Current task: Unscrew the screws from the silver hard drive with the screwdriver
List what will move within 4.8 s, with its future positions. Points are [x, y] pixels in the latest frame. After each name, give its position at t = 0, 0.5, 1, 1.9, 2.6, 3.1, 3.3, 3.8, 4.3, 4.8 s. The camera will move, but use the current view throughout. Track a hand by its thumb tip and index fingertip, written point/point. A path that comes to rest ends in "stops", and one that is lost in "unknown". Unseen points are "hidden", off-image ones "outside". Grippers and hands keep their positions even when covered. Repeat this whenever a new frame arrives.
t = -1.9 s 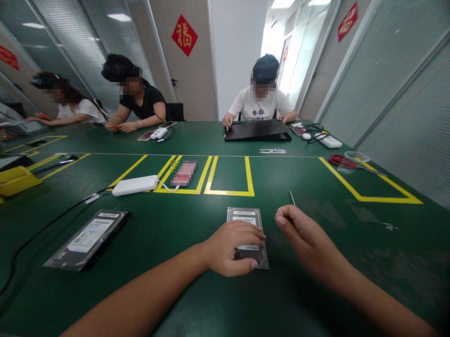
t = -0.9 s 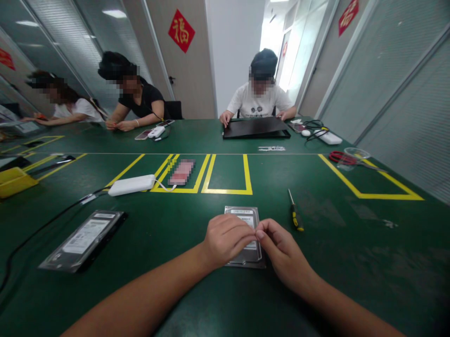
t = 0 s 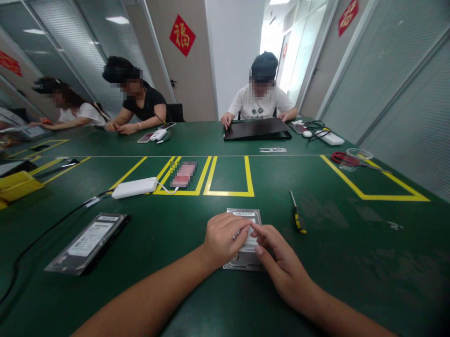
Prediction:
left hand: [247, 228]/[254, 224] [248, 226]/[251, 226] [244, 221]/[246, 222] [258, 210]/[257, 212] [259, 211]/[259, 210] [259, 211]/[260, 210] [259, 212]/[260, 211] [259, 213]/[260, 211] [260, 215]/[261, 202] [259, 253]/[266, 235]
right hand: [260, 247]/[251, 227] [261, 243]/[252, 237] [258, 253]/[248, 251] [257, 254]/[246, 247] [256, 255]/[245, 249] [256, 256]/[245, 250] [256, 256]/[245, 251] [256, 256]/[245, 251] [256, 256]/[247, 253] [265, 255]/[265, 261]

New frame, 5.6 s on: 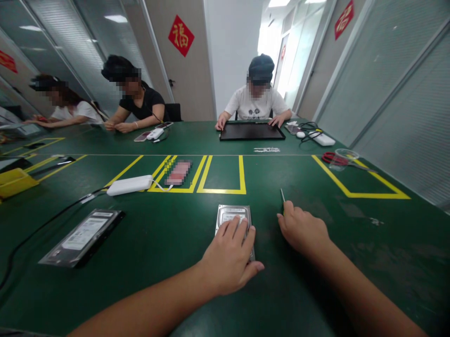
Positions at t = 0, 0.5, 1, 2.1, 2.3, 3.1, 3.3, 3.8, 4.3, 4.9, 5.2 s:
black and yellow screwdriver: [284, 200] [282, 200] [281, 198] [272, 173] [267, 174] [261, 181] [260, 181] [260, 183] [259, 182] [252, 183] [250, 185]
right hand: [281, 214]/[286, 213] [282, 212]/[283, 212] [284, 205]/[287, 203] [276, 158]/[277, 161] [269, 155]/[267, 163] [260, 169]/[263, 172] [259, 170]/[262, 174] [258, 172]/[262, 176] [258, 172]/[262, 176] [250, 179]/[253, 165] [250, 177]/[250, 170]

